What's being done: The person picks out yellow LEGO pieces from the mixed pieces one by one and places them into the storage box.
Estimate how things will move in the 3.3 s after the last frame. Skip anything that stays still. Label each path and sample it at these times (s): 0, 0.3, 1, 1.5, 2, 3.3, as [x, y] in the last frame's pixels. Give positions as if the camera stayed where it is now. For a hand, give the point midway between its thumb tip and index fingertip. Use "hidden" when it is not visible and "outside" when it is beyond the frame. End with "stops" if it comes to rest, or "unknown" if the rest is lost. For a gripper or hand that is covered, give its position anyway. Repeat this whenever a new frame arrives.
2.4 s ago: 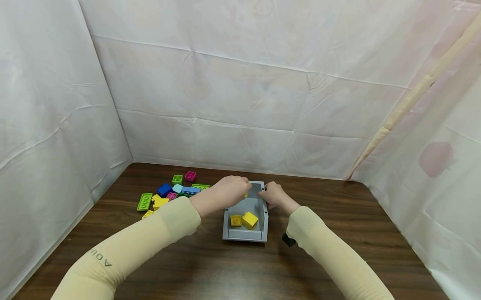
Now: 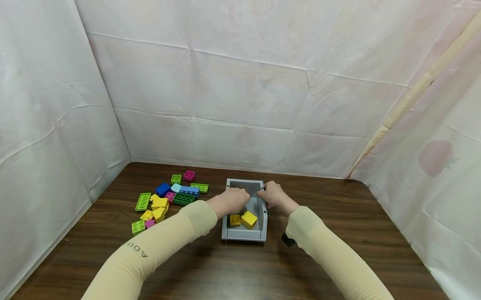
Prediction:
left hand: [242, 208] [242, 209] [242, 209] [241, 208] [246, 207] [224, 200]

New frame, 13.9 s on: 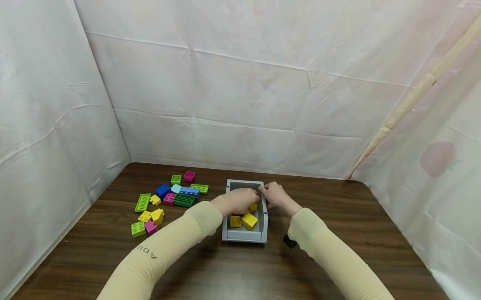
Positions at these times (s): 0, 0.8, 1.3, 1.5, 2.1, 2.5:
left hand: [253, 209] [254, 207] [249, 205] [245, 206] [231, 210] [218, 211]

